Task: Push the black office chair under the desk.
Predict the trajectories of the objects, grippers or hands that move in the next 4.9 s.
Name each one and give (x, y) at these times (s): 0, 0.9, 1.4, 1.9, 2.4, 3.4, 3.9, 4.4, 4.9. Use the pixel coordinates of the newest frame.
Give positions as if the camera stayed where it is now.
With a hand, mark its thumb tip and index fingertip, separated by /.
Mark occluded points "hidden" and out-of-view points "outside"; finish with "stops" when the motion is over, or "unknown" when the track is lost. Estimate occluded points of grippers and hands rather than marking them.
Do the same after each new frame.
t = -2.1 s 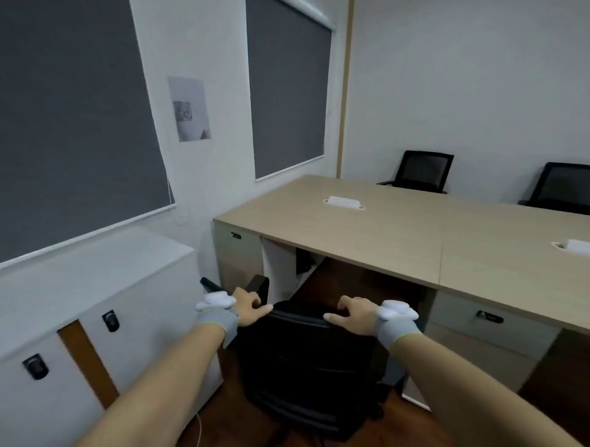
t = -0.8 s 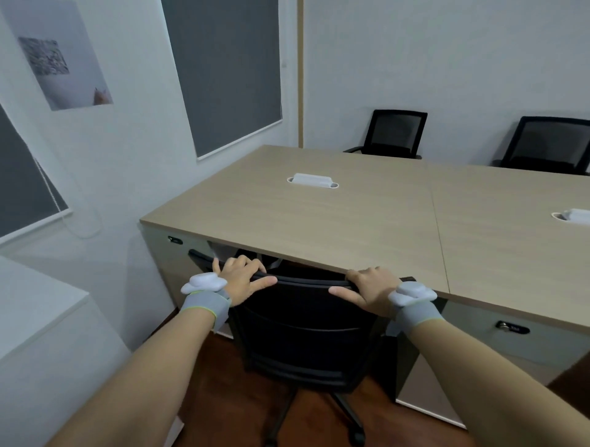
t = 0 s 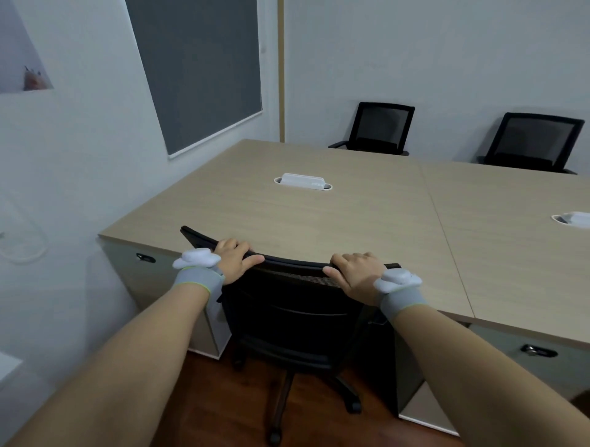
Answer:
left hand: (259, 255)/(249, 253) (289, 254)/(282, 243) (562, 330)/(541, 304) outside unknown
right hand: (325, 267)/(335, 264) (428, 283)/(425, 262) outside unknown

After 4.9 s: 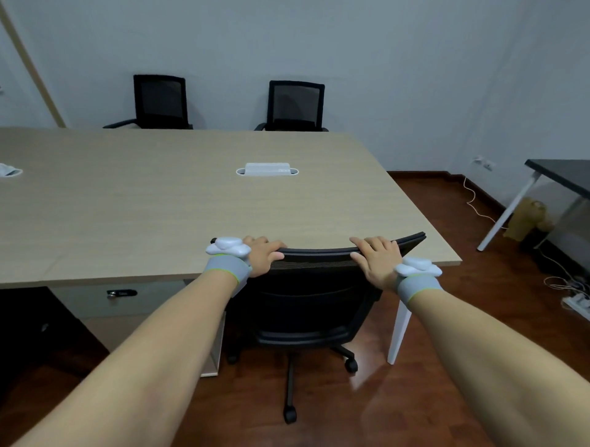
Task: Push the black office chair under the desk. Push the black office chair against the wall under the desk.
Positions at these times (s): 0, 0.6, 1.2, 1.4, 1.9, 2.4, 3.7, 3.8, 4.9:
black mesh office chair: (304, 300) (308, 311) stops
black mesh office chair: (295, 108) (295, 108) (295, 108) (295, 108) (295, 108) (295, 108) (295, 108) (295, 108) (306, 119)
left hand: (279, 251)/(283, 246) (350, 240)/(354, 243) (540, 217)/(531, 214) (546, 192)/(538, 189) (524, 148)/(519, 148) (486, 125)/(478, 125) (362, 88)/(358, 89) (354, 89)/(350, 90) (325, 120)/(320, 123)
right hand: (353, 254)/(352, 238) (451, 261)/(452, 242) outside outside (580, 160)/(575, 155) (521, 126)/(516, 124) (376, 82)/(373, 82) (369, 81)/(365, 81) (312, 88)/(309, 89)

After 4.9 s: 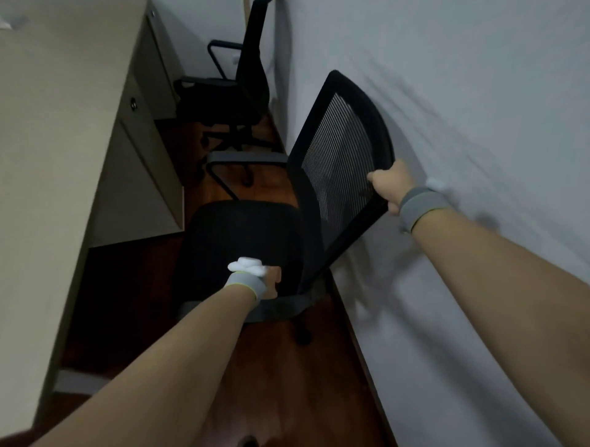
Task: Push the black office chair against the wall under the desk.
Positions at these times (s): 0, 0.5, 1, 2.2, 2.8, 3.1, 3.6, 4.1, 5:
black mesh office chair: (290, 230) (260, 224) (223, 221) (129, 228) (140, 214) (140, 214) hidden hidden hidden
black mesh office chair: (230, 88) (230, 88) (230, 88) (230, 88) (230, 88) (230, 88) (230, 88) (230, 88) (230, 64)
left hand: (276, 290)/(275, 278) (251, 313)/(240, 286) (200, 298)/(194, 280) (93, 150)/(86, 148) (86, 97)/(93, 98) (125, 46)/(131, 45) (162, 3)/(165, 3) (202, 19)/(202, 19) (215, 81)/(212, 80)
right hand: (372, 174)/(377, 169) (329, 170)/(341, 157) (261, 165)/(278, 155) (112, 119)/(115, 124) (150, 98)/(149, 106) (213, 45)/(217, 53) outside outside (254, 1)/outside

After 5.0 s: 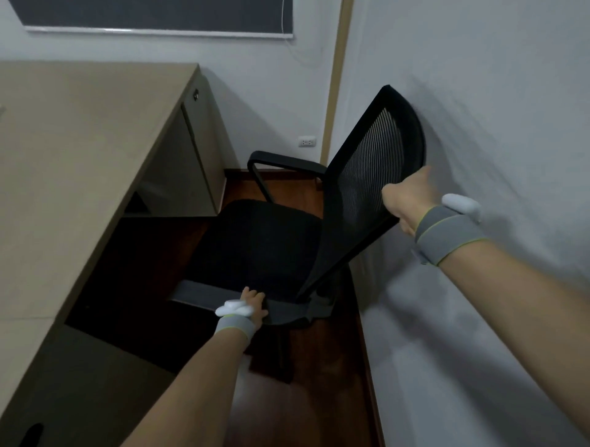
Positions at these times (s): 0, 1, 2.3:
black mesh office chair: (300, 240) (220, 195) (180, 182)
left hand: (261, 310)/(257, 291) (214, 237)/(199, 217) (131, 142)/(123, 164)
right hand: (393, 189)/(428, 170) (251, 133)/(283, 114) (160, 90)/(167, 100)

